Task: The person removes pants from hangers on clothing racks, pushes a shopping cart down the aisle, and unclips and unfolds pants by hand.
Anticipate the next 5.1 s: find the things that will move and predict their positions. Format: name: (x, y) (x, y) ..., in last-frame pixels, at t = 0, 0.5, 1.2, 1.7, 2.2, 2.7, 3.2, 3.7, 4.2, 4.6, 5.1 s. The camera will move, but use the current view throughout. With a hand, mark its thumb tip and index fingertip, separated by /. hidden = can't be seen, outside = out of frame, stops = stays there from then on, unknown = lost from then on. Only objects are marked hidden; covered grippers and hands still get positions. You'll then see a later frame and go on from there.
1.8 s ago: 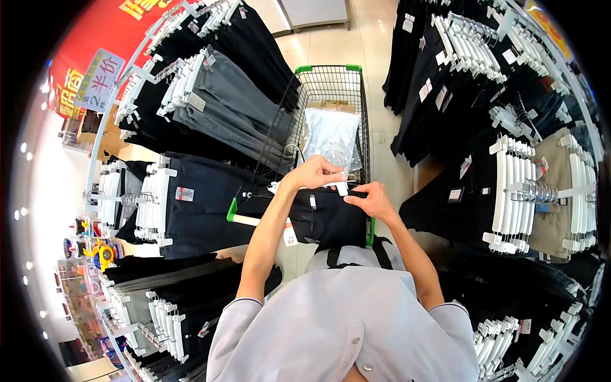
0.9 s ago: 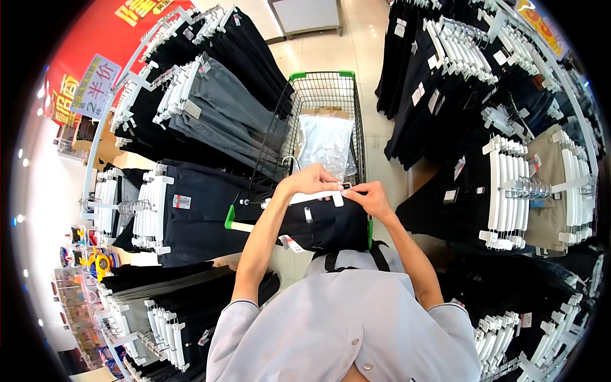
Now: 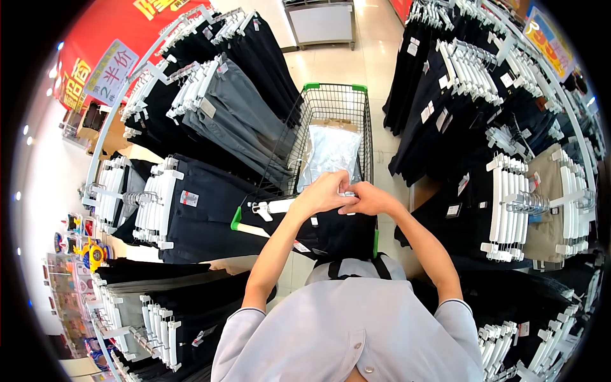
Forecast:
wire shopping cart with green trim: (327, 151) (327, 151) (327, 151) (327, 151) (327, 151) (327, 151) (327, 151) (327, 151) (328, 147) (304, 149) (312, 139)
black pants with tags: (332, 232) (330, 213) (443, 108) (514, 184) (533, 237) (527, 246) (435, 237) (437, 228) (441, 215) (442, 212) (438, 217)
white clip hanger: (291, 205) (316, 170) hidden hidden hidden hidden (493, 212) (485, 205) (484, 198) (483, 198) (486, 202)
left hand: (354, 202)/(341, 187) (265, 219)/(248, 205) (331, 224)/(332, 215) (376, 199)/(374, 164) (431, 186)/(439, 179) (433, 201)/(432, 192) (384, 206)/(386, 198) (331, 201)/(329, 198) (272, 210)/(265, 204) (249, 215)/(236, 208) (283, 223)/(274, 227)
right hand: (342, 213)/(345, 199) (362, 196)/(370, 183) unknown

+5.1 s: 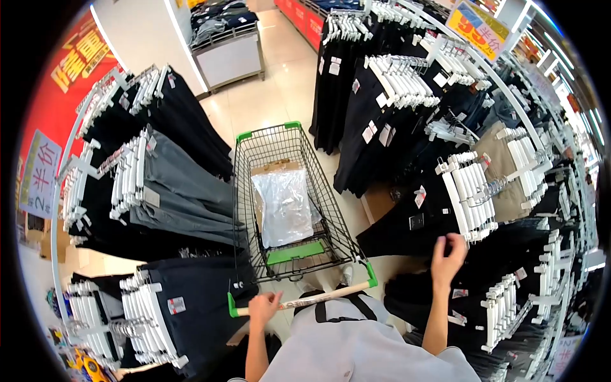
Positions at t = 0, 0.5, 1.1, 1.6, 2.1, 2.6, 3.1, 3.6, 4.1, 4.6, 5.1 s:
wire shopping cart with green trim: (284, 208) (279, 208) (278, 189) (273, 165) (270, 148) (260, 134) (264, 114) stops
navy pants with tags: (363, 134) (363, 134) (363, 134) (363, 134) (363, 134) (363, 134) (365, 126) (358, 129) (351, 132) (348, 135) (342, 128)
white clip hanger: hidden hidden hidden hidden hidden (382, 80) (378, 78) (374, 73) (374, 74) (375, 63) (375, 67)
left hand: (281, 294)/(273, 301) (277, 284)/(271, 289) (280, 254)/(272, 261) (274, 215)/(268, 225) (255, 185)/(251, 198) (297, 166)/(291, 173) (310, 119)/(306, 122) (349, 67)/(349, 61) (344, 70)/(343, 69) (337, 79)/(337, 77) (338, 71)/(337, 69)
right hand: (442, 239)/(450, 235) (340, 278)/(346, 284) (338, 245)/(345, 249) (332, 200)/(338, 204) (310, 176)/(317, 182) (309, 144)/(310, 146) (362, 63)/(371, 57) (352, 57)/(359, 61) (353, 55)/(360, 63) (353, 53)/(363, 49) (390, 87)/(397, 91)

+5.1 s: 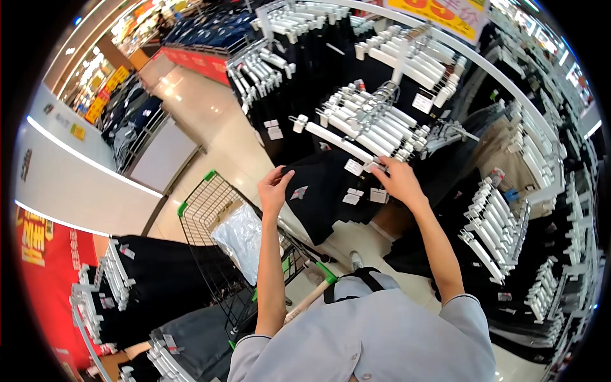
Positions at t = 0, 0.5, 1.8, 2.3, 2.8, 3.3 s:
navy pants with tags: (323, 196) (324, 190) (309, 198) (305, 200) (318, 184) (311, 171)
left hand: (291, 172)/(287, 166) (284, 174)/(280, 169) (295, 195)/(289, 187) (252, 191)/(245, 184) (225, 176)/(215, 168) (205, 166)/(204, 160)
right hand: (374, 169)/(382, 161) (367, 175)/(373, 170) (337, 222)/(343, 183) (365, 189)/(364, 179) (370, 150)/(367, 143) (357, 135)/(354, 126)

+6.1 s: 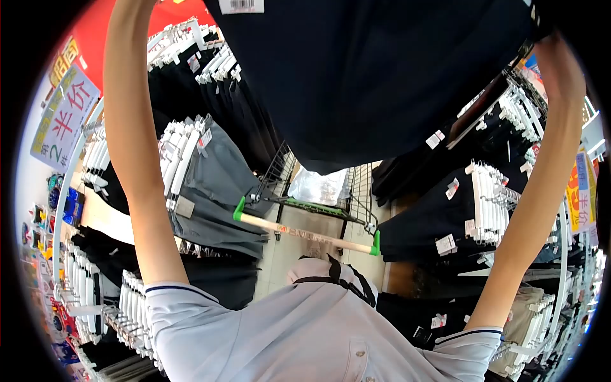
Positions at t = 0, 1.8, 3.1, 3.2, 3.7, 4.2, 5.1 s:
navy pants with tags: hidden (344, 372) (333, 216) (336, 216) (339, 225) (347, 224) (345, 229)

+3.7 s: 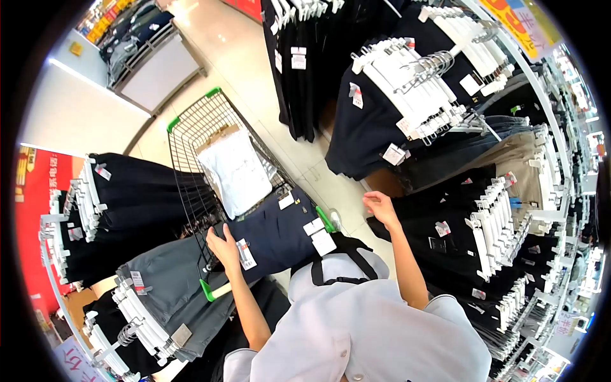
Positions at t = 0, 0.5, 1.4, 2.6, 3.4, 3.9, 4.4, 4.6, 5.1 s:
navy pants with tags: (279, 234) (282, 238) (287, 241) (265, 263) (277, 255) stops
white clip hanger: (385, 91) (385, 91) (385, 91) (386, 79) (260, 257) (257, 272) (252, 267) stops
left hand: (225, 225)/(212, 226) (292, 225)/(273, 215) (294, 222)/(279, 217) (267, 261)/(262, 251) (230, 241)/(244, 234) (191, 247)/(216, 242) (170, 249)/(209, 242) (169, 244)/(210, 239) (172, 243)/(213, 235)
right hand: (364, 199)/(364, 196) (359, 201)/(360, 199) (374, 188)/(371, 187) (383, 107)/(387, 116) (284, 284)/(287, 277) (297, 293)/(283, 296) (280, 292)/(294, 290) (284, 293)/(295, 290) (288, 292)/(297, 289)

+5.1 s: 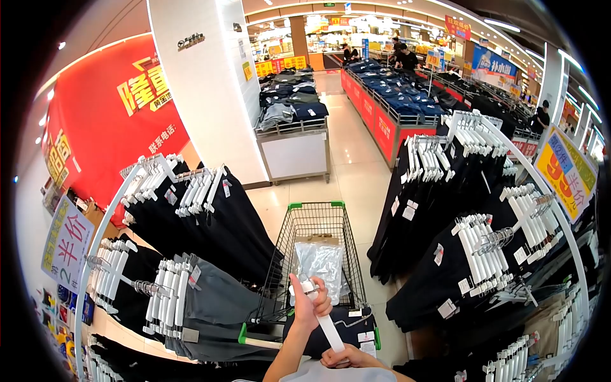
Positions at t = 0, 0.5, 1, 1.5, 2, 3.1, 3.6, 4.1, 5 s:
navy pants with tags: (344, 329) (344, 329) (344, 329) (344, 329) (344, 329) (344, 329) (344, 329) (329, 331) (330, 327)
white clip hanger: (325, 323) (325, 321) (330, 325) (332, 325) (331, 324) (335, 319) (374, 337) (392, 345) (397, 345)
left hand: (289, 275)/(321, 289) (289, 275)/(316, 292) (303, 276)/(322, 296) (304, 276)/(322, 296) (305, 277)/(324, 295) (304, 284)/(323, 291) (357, 307)/(370, 300) (301, 303)/(291, 302) (303, 300)/(298, 295)
right hand: (330, 359)/(336, 362) (329, 348)/(325, 350) (326, 357)/(334, 360) (326, 358)/(336, 361) (327, 357)/(337, 359) (342, 343)/(347, 330) (367, 315)/(362, 311) (395, 317)/(385, 319) (410, 313)/(400, 310)

